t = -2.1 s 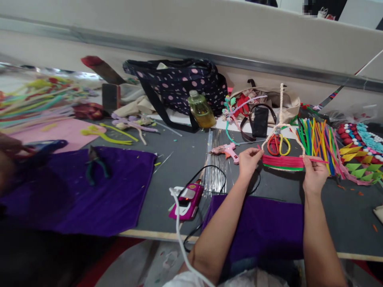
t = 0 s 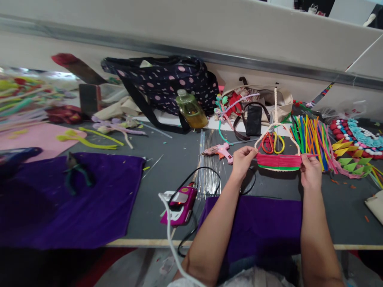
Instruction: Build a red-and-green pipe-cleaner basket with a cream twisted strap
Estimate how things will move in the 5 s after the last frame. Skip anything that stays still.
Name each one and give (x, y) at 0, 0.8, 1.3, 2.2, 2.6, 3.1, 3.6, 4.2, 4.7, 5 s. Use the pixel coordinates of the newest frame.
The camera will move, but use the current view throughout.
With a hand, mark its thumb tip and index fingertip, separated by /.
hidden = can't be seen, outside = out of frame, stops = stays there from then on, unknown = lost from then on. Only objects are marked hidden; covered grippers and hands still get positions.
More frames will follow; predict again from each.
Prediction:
left hand: (258, 150)/(257, 153) (258, 152)/(258, 154) (258, 153)/(258, 156) (282, 175)/(281, 156) (279, 170)/(280, 155) (279, 169)/(280, 156) (277, 167)/(280, 156) (275, 166)/(280, 156) (276, 167)/(281, 158) (278, 169)/(281, 159)
right hand: (302, 155)/(303, 157) (299, 154)/(300, 157) (300, 154)/(299, 155) (300, 154)/(300, 155) (299, 153)/(298, 155) (299, 153)/(301, 154) (299, 154)/(298, 154) (292, 155)/(294, 153) (292, 155)/(295, 157) (294, 157)/(296, 159)

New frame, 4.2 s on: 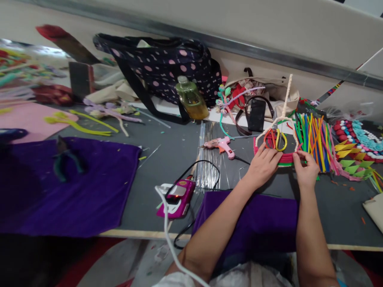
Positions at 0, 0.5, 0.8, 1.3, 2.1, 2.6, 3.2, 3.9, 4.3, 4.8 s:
red-and-green pipe-cleaner basket with cream strap: (281, 157) (283, 159) (284, 160) (284, 162) (283, 159) (282, 149) (262, 150) (258, 150) stops
left hand: (278, 164)/(283, 155) (279, 165)/(285, 157) (280, 167)/(284, 157) (281, 168)/(285, 158) (282, 170)/(285, 154) (280, 158)/(277, 152) (268, 150)/(270, 150) (266, 147)/(264, 149) (264, 147)/(262, 149) (270, 150)/(266, 148)
right hand: (295, 154)/(297, 152) (296, 155)/(298, 156) (298, 157)/(300, 158) (303, 157)/(300, 160) (301, 154)/(297, 155) (306, 152)/(299, 149) (286, 155)/(282, 154) (288, 157)/(285, 157) (286, 155)/(285, 158) (288, 157)/(290, 156)

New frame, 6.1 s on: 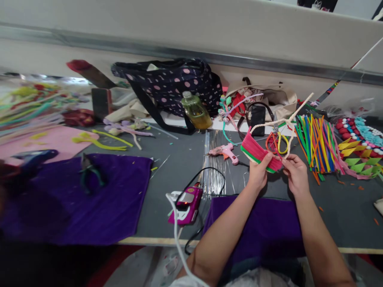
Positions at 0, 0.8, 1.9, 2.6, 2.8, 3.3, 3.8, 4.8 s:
left hand: (272, 154)/(270, 153) (276, 156)/(275, 157) (266, 151)/(265, 152) (268, 152)/(267, 152) (269, 153)/(268, 153) (270, 153)/(270, 153) (270, 153)/(270, 154) (265, 150)/(265, 152)

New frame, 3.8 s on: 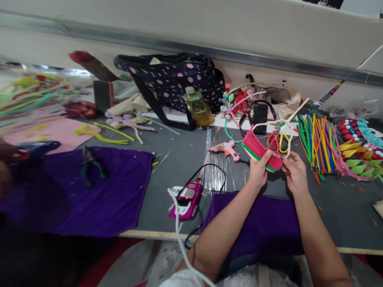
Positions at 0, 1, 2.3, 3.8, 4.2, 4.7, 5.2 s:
left hand: (272, 151)/(272, 152) (267, 149)/(267, 150) (270, 150)/(269, 151) (270, 150)/(270, 152) (279, 156)/(278, 158) (268, 149)/(267, 150) (270, 151)/(269, 152)
right hand: (284, 159)/(288, 154) (289, 158)/(287, 159) (285, 158)/(283, 154) (287, 158)/(288, 154) (284, 161)/(280, 157) (285, 159)/(283, 159) (285, 159)/(285, 160)

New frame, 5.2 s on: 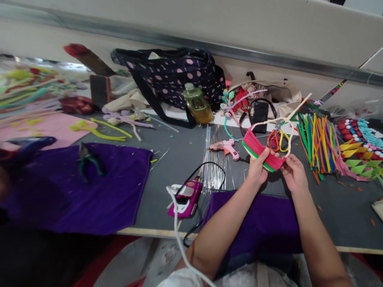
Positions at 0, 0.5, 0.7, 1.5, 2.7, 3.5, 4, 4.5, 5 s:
red-and-green pipe-cleaner basket with cream strap: (264, 151) (262, 149) (265, 150) (266, 150) (263, 150) (265, 151) (269, 154) (264, 150) (280, 159)
left hand: (271, 150)/(269, 151) (274, 152)/(273, 152) (276, 154)/(277, 154) (276, 154)/(276, 153) (273, 151)/(271, 151) (276, 154)/(276, 154) (283, 160)/(281, 160) (274, 151)/(272, 150) unknown

